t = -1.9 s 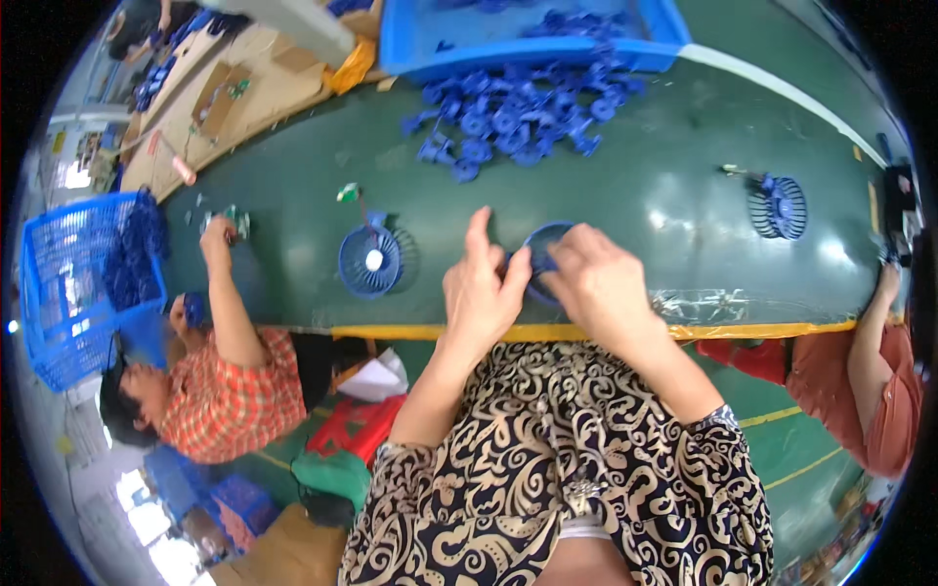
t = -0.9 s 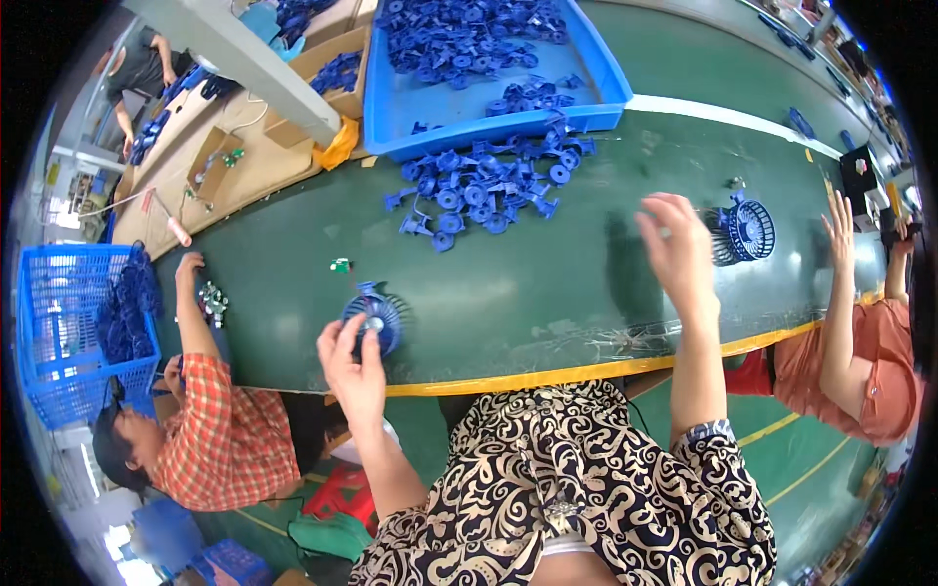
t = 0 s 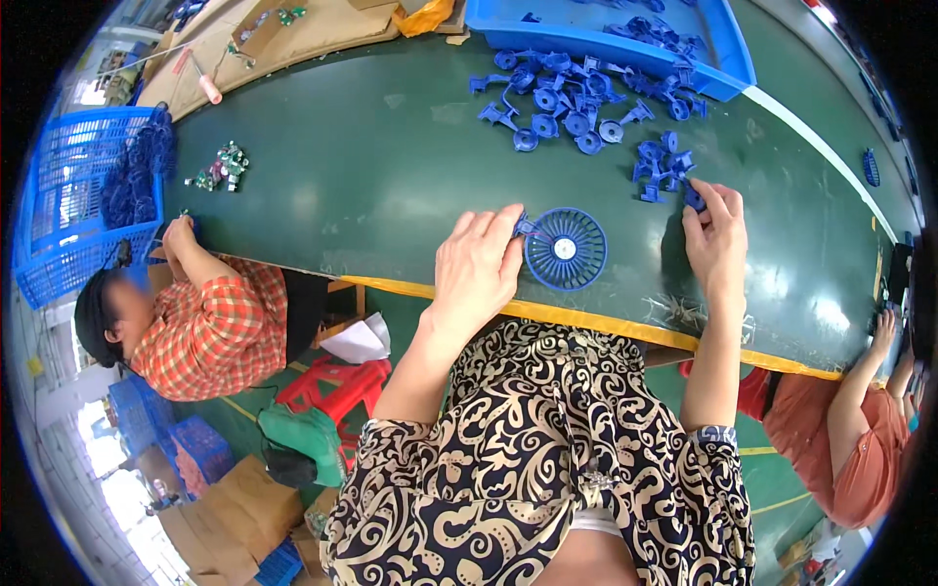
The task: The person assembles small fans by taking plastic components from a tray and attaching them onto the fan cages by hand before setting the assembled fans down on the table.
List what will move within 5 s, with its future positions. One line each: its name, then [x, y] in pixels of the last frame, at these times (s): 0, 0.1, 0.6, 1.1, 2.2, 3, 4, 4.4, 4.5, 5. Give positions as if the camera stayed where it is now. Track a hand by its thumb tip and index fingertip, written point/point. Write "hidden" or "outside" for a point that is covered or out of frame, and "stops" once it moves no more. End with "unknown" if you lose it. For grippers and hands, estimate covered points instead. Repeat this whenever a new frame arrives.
blue round fan cage: [564, 248] [565, 248] [563, 244] [558, 241] [553, 245] [552, 246] [765, 256] stops
blue round fan cage: hidden hidden hidden hidden [287, 183] [287, 183] [287, 183] [414, 197] [488, 209] [548, 220]
blue plastic motor cover bracket: [692, 195] [691, 196] [721, 178] [539, 231] [540, 237] [537, 245] hidden hidden hidden hidden
blue plastic motor cover bracket: hidden hidden hidden hidden hidden hidden [656, 193] [663, 174] [666, 170] [668, 251]
left hand: [517, 242]/[518, 210] [518, 244]/[515, 213] [507, 247]/[500, 231] [496, 249]/[495, 241] [494, 252]/[495, 245] [526, 238]/[484, 201] [267, 191]/[237, 191] [430, 238]/[426, 226] [506, 277]/[501, 243] [508, 269]/[495, 212]
right hand: [691, 209]/[694, 183] [689, 209]/[692, 183] [715, 189]/[730, 173] [555, 249]/[560, 223] [560, 247]/[563, 222] [558, 260]/[553, 234] [663, 188]/[674, 180] [652, 183]/[661, 166] [658, 188]/[666, 168] [661, 248]/[673, 222]

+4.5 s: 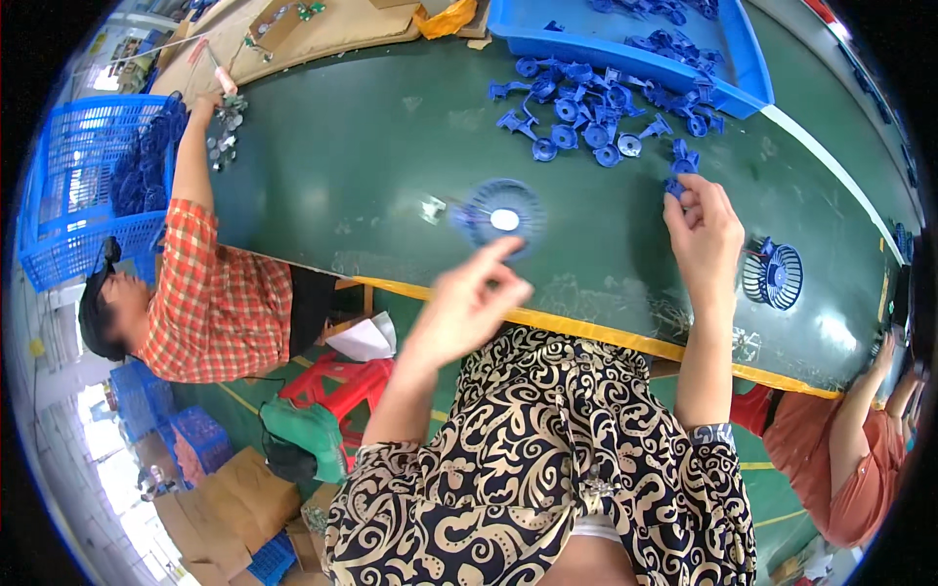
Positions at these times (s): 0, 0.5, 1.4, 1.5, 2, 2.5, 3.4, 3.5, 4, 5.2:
blue round fan cage: [501, 218] [561, 231] [579, 250] [583, 251] [573, 254] [569, 251] [788, 279] stops
blue plastic motor cover bracket: [677, 183] [677, 264] [633, 260] [587, 258] [554, 255] [560, 250] hidden hidden hidden hidden
blue plastic motor cover bracket: hidden hidden hidden hidden hidden hidden hidden hidden [671, 143] [706, 149]
left hand: [515, 285]/[511, 250] [517, 277]/[506, 220] [515, 246]/[511, 244] [516, 245]/[513, 243] [515, 251]/[512, 250] [544, 238]/[514, 199] [541, 237]/[543, 218] [544, 236]/[546, 220] [547, 226]/[548, 207] [312, 178]/[297, 163]
right hand: [669, 200]/[678, 181] [670, 260]/[683, 235] [642, 279]/[655, 252] [601, 276]/[614, 247] [572, 273]/[573, 244] [574, 270]/[577, 243] [709, 183]/[695, 156] [689, 176]/[670, 148] [682, 161]/[680, 135] [711, 159]/[715, 148]

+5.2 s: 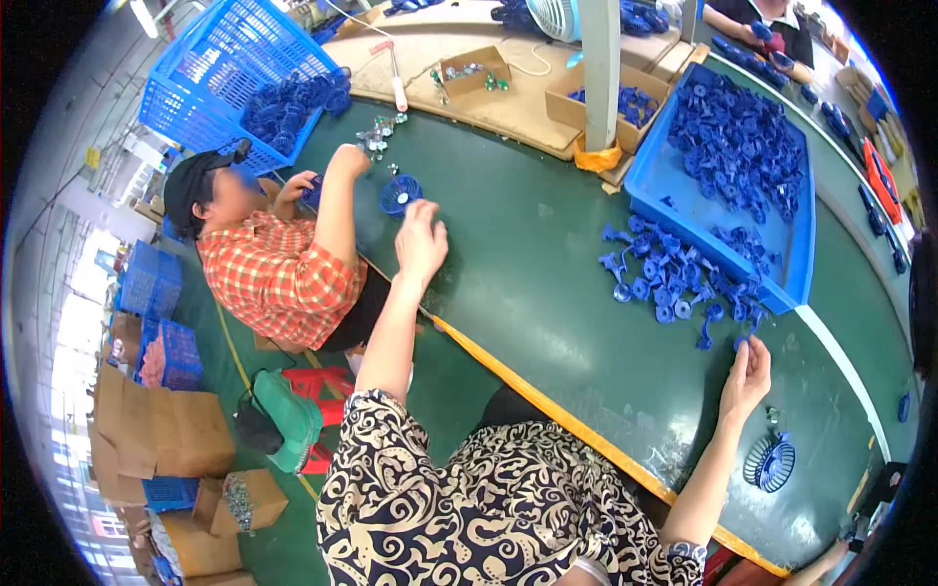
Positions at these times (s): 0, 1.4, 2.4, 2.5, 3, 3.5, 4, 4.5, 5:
blue round fan cage: [400, 195] [586, 340] [602, 380] [604, 381] [603, 381] [688, 421] [759, 439] stops
blue round fan cage: hidden hidden hidden hidden hidden [444, 214] [443, 211] [525, 276] [591, 328]
blue plastic motor cover bracket: [743, 335] [745, 350] [591, 371] [592, 373] [596, 374] [685, 419] hidden hidden hidden
blue plastic motor cover bracket: hidden [709, 325] [709, 325] [709, 325] [709, 325] [709, 325] [714, 322] [687, 378] [674, 393]
left hand: [436, 224]/[431, 205] [540, 331]/[539, 324] [560, 359]/[564, 357] [562, 359]/[565, 357] [588, 359]/[580, 317] [564, 336]/[565, 309] [432, 236]/[427, 210] [518, 299]/[500, 288] [544, 341]/[557, 295]
right hand: [744, 345]/[750, 337] [739, 355]/[745, 355] [599, 393]/[613, 372] [599, 393]/[612, 372] [598, 395]/[611, 376] [674, 441]/[702, 419] [704, 336]/[722, 321] [678, 378]/[686, 365] [673, 397]/[694, 369]

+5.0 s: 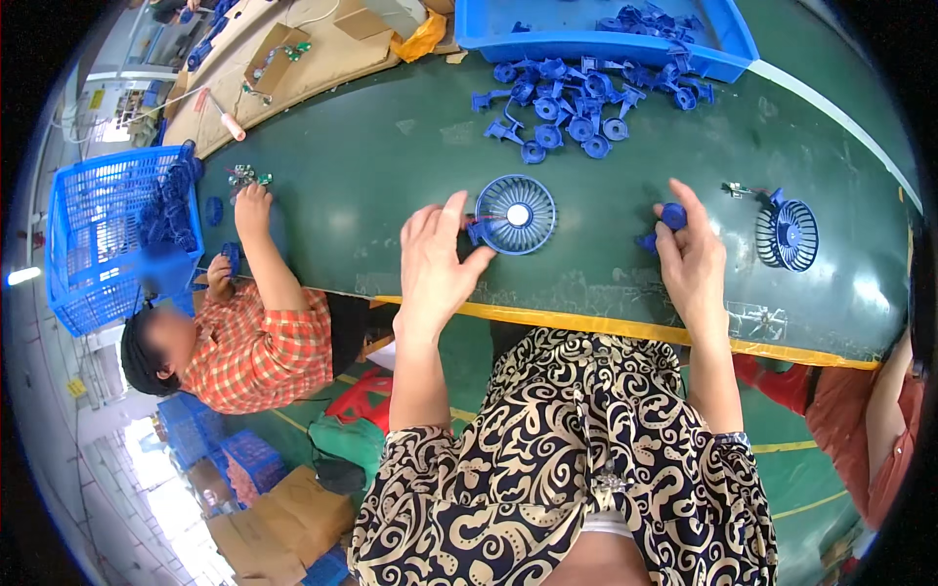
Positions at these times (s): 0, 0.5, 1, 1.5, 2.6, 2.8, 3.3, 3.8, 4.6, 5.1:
blue round fan cage: [514, 214] [543, 225] [567, 245] [566, 245] [648, 230] [778, 220] [863, 269] hidden hidden hidden
blue plastic motor cover bracket: [664, 226] [680, 235] [552, 244] [551, 245] [625, 239] [770, 215] hidden hidden hidden hidden
blue plastic motor cover bracket: hidden hidden hidden hidden hidden hidden hidden [680, 99] [672, 80] [680, 78]
left hand: [489, 248]/[468, 196] [492, 238]/[486, 229] [510, 252]/[512, 246] [510, 251]/[509, 247] [525, 234]/[492, 191] [512, 234]/[483, 192] [530, 232]/[515, 199] [533, 225]/[525, 203] [542, 210]/[531, 193] [539, 202]/[531, 189]
right hand: [667, 230]/[673, 186] [685, 235]/[693, 211] [570, 255]/[580, 231] [569, 258]/[577, 234] [627, 283]/[631, 261] [747, 250]/[763, 234] [808, 200]/[821, 190] [680, 104]/[683, 92] [680, 101]/[680, 75] [684, 91]/[689, 65]

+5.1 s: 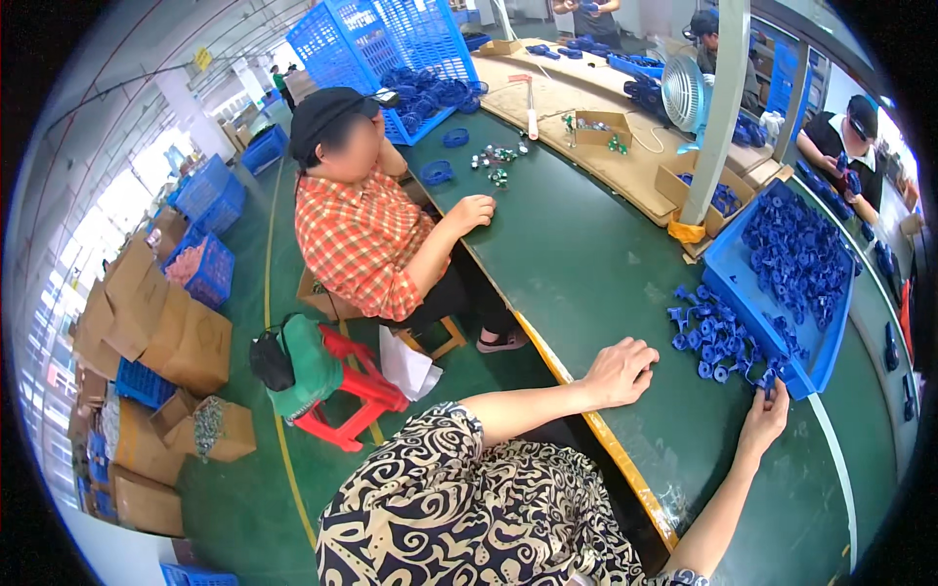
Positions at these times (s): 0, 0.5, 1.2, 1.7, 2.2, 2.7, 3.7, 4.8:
blue plastic motor cover bracket: [768, 381] [786, 378] [777, 410] [774, 413] [777, 412] [774, 412] [774, 412] [783, 411]
left hand: [647, 370]/[652, 360] [651, 368]/[657, 357] [685, 365]/[688, 358] [678, 354]/[688, 328] [687, 343]/[689, 319] [685, 337]/[689, 333] [728, 431]/[721, 434] [672, 293]/[677, 291]
right hand: [763, 390]/[779, 377] [779, 392]/[797, 377] [775, 410]/[786, 395] [773, 413]/[779, 401] [775, 411]/[781, 400] [772, 410]/[778, 399] [772, 410]/[777, 399] [781, 411]/[786, 402]

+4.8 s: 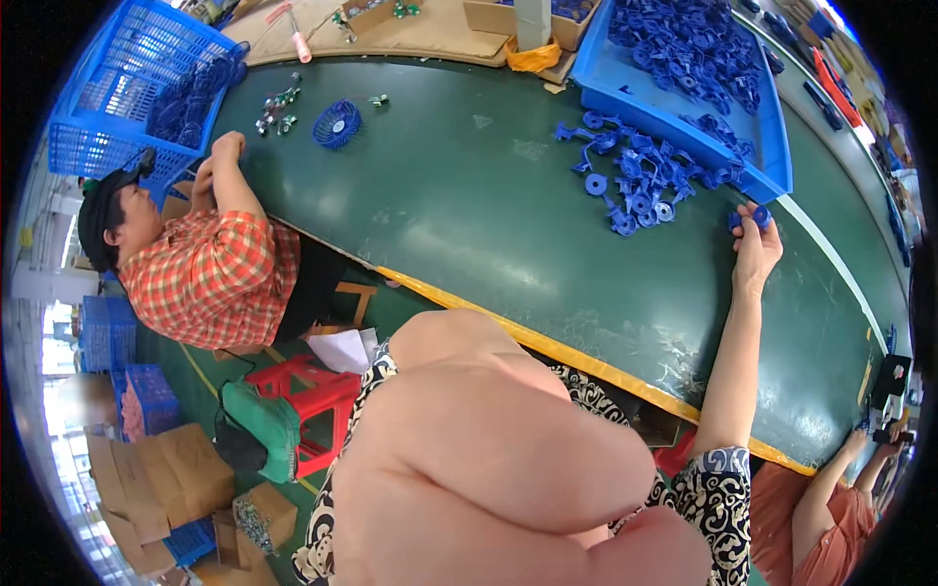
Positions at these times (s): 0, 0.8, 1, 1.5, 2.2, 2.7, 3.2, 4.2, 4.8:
blue round fan cage: [337, 125] [337, 125] [337, 125] [345, 128] [593, 275] [590, 290] [600, 293] [600, 297] [643, 308]
blue plastic motor cover bracket: [750, 218] [754, 224] [752, 228] [750, 226] [751, 227] [748, 229] [756, 240] [571, 297] [627, 308]
left hand: [570, 173]/[580, 169] [427, 139]/[434, 133] [358, 149]/[359, 153] [370, 156]/[360, 138] [546, 302]/[530, 229] [540, 294]/[539, 263] [537, 283]/[534, 279] [554, 275]/[547, 276] [535, 227]/[523, 205]
right hand: [749, 219]/[749, 207] [749, 221]/[750, 208] [751, 223]/[755, 214] [754, 223]/[762, 212] [754, 227]/[760, 223] [750, 235]/[761, 225] [754, 246]/[768, 236] [589, 321]/[599, 293] [628, 341]/[651, 305]

